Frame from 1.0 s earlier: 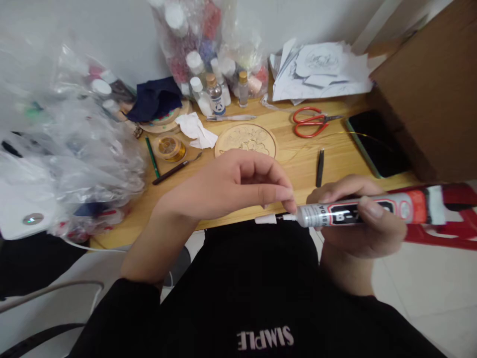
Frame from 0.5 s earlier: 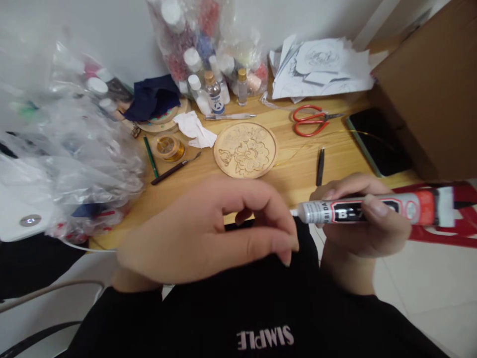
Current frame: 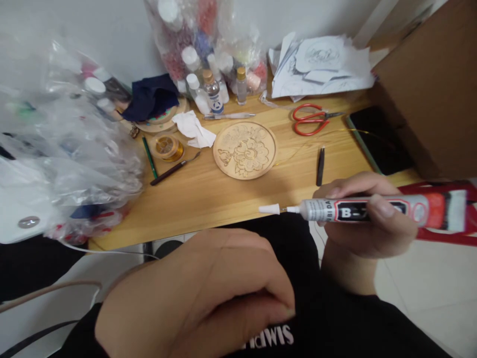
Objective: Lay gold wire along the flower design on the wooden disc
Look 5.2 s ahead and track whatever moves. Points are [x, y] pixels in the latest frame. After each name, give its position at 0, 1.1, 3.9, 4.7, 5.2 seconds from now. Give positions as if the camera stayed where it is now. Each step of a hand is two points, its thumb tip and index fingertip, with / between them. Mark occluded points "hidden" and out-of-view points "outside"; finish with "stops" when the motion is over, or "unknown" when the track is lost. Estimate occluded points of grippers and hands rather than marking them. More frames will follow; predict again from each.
B-7000 glue tube: [374, 211] [358, 202] [263, 104] stops
left hand: [278, 295]/[283, 318] [283, 250]/[283, 256] unknown
right hand: [372, 197]/[343, 194] [321, 190]/[322, 163] [304, 107]/[304, 101] [212, 245]/[204, 219] [253, 208]/[254, 213]

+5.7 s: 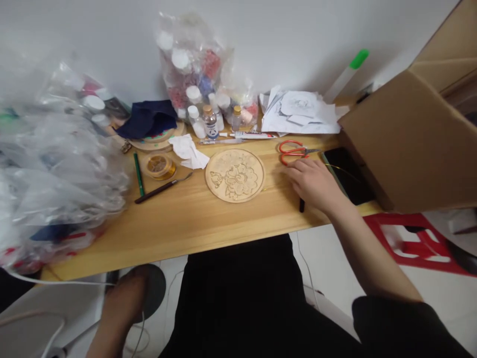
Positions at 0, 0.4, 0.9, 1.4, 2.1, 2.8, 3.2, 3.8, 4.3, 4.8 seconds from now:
strand of gold wire: [332, 166] [310, 177] [279, 193] [264, 201] [264, 214] [270, 221] [270, 229] [235, 298] [227, 264] [223, 198]
left hand: [143, 286]/[152, 276] [167, 251]/[163, 252] [217, 188]/[217, 185] [199, 199]/[198, 202] [161, 276]/[171, 276] [168, 269]/[161, 268] [163, 271]/[156, 269] [210, 273]/[225, 248] [226, 223]/[236, 220] [224, 203]/[236, 193]
right hand: [294, 177]/[281, 174] [293, 172]/[291, 181] [295, 199]/[288, 195] [281, 204]/[276, 202] [280, 213]/[276, 213] [285, 218]/[280, 220] [285, 226]/[280, 229] [252, 269]/[253, 265] [234, 260]/[230, 260] [240, 220]/[234, 216]

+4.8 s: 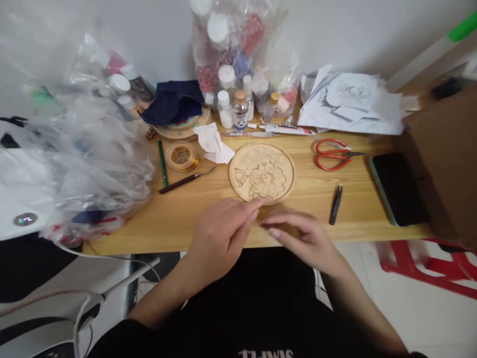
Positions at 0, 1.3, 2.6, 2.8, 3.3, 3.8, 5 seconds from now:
strand of gold wire: [262, 221] [262, 198] [248, 192] [248, 185] [252, 183] [250, 182] [289, 243]
black tweezers: [336, 205] [336, 205] [332, 202] [386, 185] [298, 172] [303, 167] [327, 277]
left hand: [255, 217]/[268, 206] [251, 201]/[248, 216] [243, 186]/[236, 198] [241, 184]/[234, 192] [245, 185]/[238, 196] [246, 182]/[237, 195] [265, 203]/[271, 192]
right hand: [268, 233]/[261, 228] [270, 198]/[266, 196] [330, 199]/[325, 191] [388, 179]/[359, 184] [281, 171]/[272, 164] [286, 163]/[281, 158] [308, 265]/[299, 259]

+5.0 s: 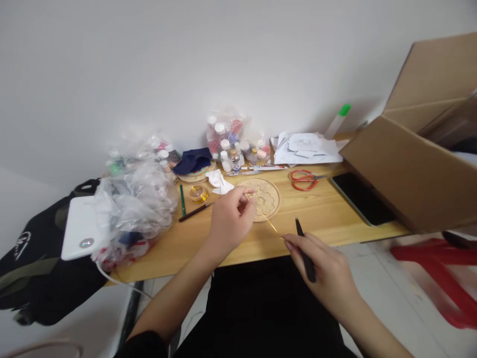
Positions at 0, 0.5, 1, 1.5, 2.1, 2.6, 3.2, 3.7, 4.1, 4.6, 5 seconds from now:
strand of gold wire: [273, 228] [284, 238] [291, 239] [284, 222] [287, 221] [292, 221] [291, 218] [295, 216] [294, 217] [298, 221] [296, 221]
black tweezers: [305, 251] [327, 259] [327, 243] [308, 232] [315, 231] [318, 221] [317, 219] [325, 213] [323, 213] [328, 215] [326, 217]
left hand: [252, 201]/[255, 196] [248, 214]/[257, 218] [251, 220]/[259, 224] [241, 197]/[245, 193] [246, 219]/[246, 197] [250, 220]/[249, 205] [256, 220]/[257, 206] [254, 219]/[257, 205] [254, 218]/[256, 207] [253, 219]/[259, 209] [253, 219]/[259, 209]
right hand: [291, 246]/[284, 242] [310, 253]/[302, 246] [313, 243]/[307, 241] [297, 230]/[292, 225] [303, 233]/[295, 225] [305, 224]/[303, 221] [304, 221]/[302, 220] [311, 216]/[309, 218] [311, 218]/[305, 217] [314, 209]/[317, 212] [311, 218]/[318, 214]

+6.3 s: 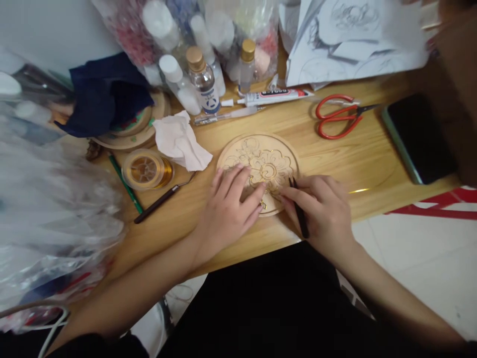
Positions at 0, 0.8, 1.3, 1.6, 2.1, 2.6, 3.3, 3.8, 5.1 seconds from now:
strand of gold wire: [356, 190] [344, 178] [279, 189] [278, 189] [277, 190] [276, 189] [351, 173] [317, 187] [293, 179]
black tweezers: [299, 207] [297, 199] [297, 201] [298, 201] [298, 202] [298, 202] [305, 196] [307, 221] [298, 208]
left hand: [259, 203]/[264, 185] [254, 196]/[258, 177] [257, 200]/[265, 185] [257, 201]/[264, 185] [257, 202]/[264, 184] [256, 201]/[264, 184] stops
right hand: [283, 196]/[280, 189] [281, 190]/[275, 183] [282, 191]/[277, 185] [282, 190]/[278, 184] [282, 192]/[278, 186] [283, 192]/[275, 186] [286, 190]/[283, 180] [276, 210]/[278, 199] [282, 191]/[284, 181]

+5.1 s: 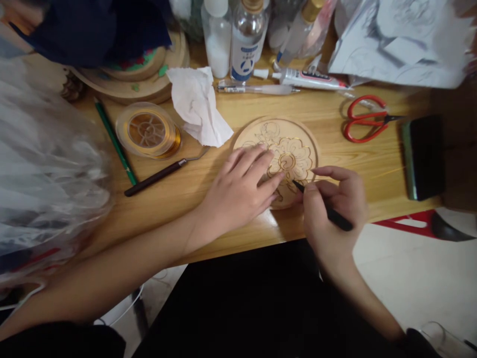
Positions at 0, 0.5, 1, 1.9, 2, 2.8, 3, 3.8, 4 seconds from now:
strand of gold wire: [328, 174] [343, 164] [354, 161] [350, 162] [350, 162] [365, 155] [365, 155] [373, 151] [335, 166]
black tweezers: [324, 206] [318, 206] [317, 207] [339, 205] [341, 207] [316, 186] [316, 185] [315, 185] [360, 181]
left hand: [273, 190]/[279, 176] [275, 191]/[279, 175] [276, 191]/[278, 177] [272, 190]/[280, 175] [272, 190]/[280, 175] [271, 189]/[281, 176] [272, 189]/[283, 174] [274, 204]/[281, 173] [279, 215]/[281, 172]
right hand: [307, 186]/[313, 175] [300, 191]/[300, 177] [300, 192]/[294, 179] [314, 193]/[313, 186] [319, 196]/[313, 187] [305, 180]/[296, 176] [309, 178]/[296, 175] [307, 175]/[296, 174] [325, 181]/[324, 156]

